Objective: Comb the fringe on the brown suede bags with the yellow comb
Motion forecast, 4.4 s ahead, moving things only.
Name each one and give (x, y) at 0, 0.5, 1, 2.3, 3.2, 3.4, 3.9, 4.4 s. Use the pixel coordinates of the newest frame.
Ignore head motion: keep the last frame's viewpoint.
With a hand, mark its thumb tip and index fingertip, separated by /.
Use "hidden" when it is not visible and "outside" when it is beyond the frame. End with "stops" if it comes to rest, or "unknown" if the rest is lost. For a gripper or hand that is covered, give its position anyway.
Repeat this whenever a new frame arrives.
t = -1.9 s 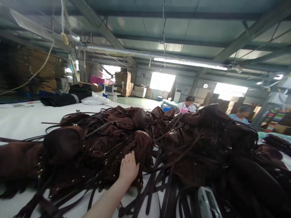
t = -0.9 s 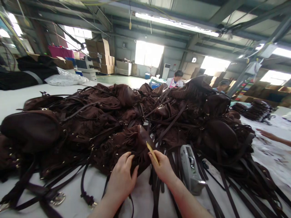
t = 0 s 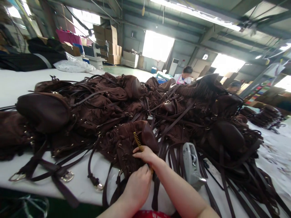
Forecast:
yellow wide-tooth comb: (140, 146) (137, 149) (137, 149) hidden (144, 178) (152, 145) (140, 177) (146, 151)
brown suede fringed bag: (129, 144) (128, 143) (128, 143) (134, 140) (132, 138) (134, 137) (135, 138) (132, 139)
left hand: (145, 174)/(149, 174) (127, 173)/(128, 168) (133, 179)/(136, 173) (148, 145)/(150, 144) (141, 137)/(142, 145) (143, 143)/(149, 144) (144, 142)/(145, 146) (142, 143)/(150, 144)
right hand: (134, 156)/(134, 153) (131, 158)/(130, 158) (131, 160)/(135, 154) unknown

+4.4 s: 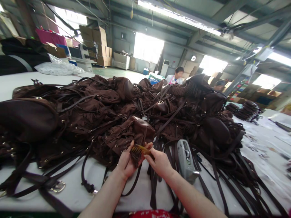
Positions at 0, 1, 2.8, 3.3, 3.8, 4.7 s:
yellow wide-tooth comb: (142, 151) (145, 154) hidden hidden (174, 122) (163, 150)
brown suede fringed bag: (127, 140) (126, 141) hidden hidden (143, 136) (136, 139)
left hand: (137, 144)/(145, 143) (144, 162)/(145, 155) unknown

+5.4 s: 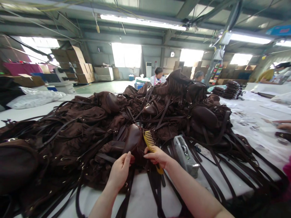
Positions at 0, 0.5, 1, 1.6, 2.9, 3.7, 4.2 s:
yellow wide-tooth comb: (151, 147) (147, 155) (141, 168) (133, 154) outside (137, 188) (138, 198)
brown suede fringed bag: (127, 150) (138, 152) (130, 159) (118, 160) (119, 160) stops
left hand: (133, 155)/(135, 161) (143, 148)/(147, 157) (140, 156)/(142, 157) (130, 154)/(135, 148) (129, 154)/(130, 153) (130, 153)/(128, 158) (128, 153)/(127, 156)
right hand: (145, 158)/(146, 154) (139, 171)/(139, 166) (135, 191)/(130, 189) (137, 158)/(142, 156) (142, 217)/(149, 206) (141, 193)/(147, 192) outside

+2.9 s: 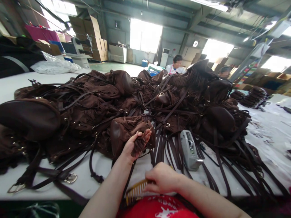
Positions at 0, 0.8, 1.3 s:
yellow wide-tooth comb: (139, 190) (143, 163) (146, 171)
right hand: (145, 186)/(152, 180) (146, 168)/(151, 169) (152, 195)/(158, 191)

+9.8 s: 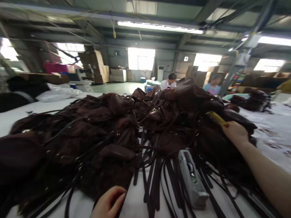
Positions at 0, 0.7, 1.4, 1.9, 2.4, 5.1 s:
yellow wide-tooth comb: (217, 119) (231, 117) (155, 178) (136, 168) (133, 168) (120, 187)
brown suede fringed bag: (109, 171) (109, 171) (110, 171) (104, 177) (105, 184) outside
left hand: (125, 196)/(126, 198) (114, 204)/(117, 204) (123, 188)/(119, 194) (122, 177)/(117, 167) (116, 190)/(122, 189) (111, 217)/(116, 207)
right hand: (222, 125)/(223, 126) (225, 123)/(228, 127) (152, 190)/(151, 184) (132, 179)/(132, 175) (127, 180)/(128, 171) outside

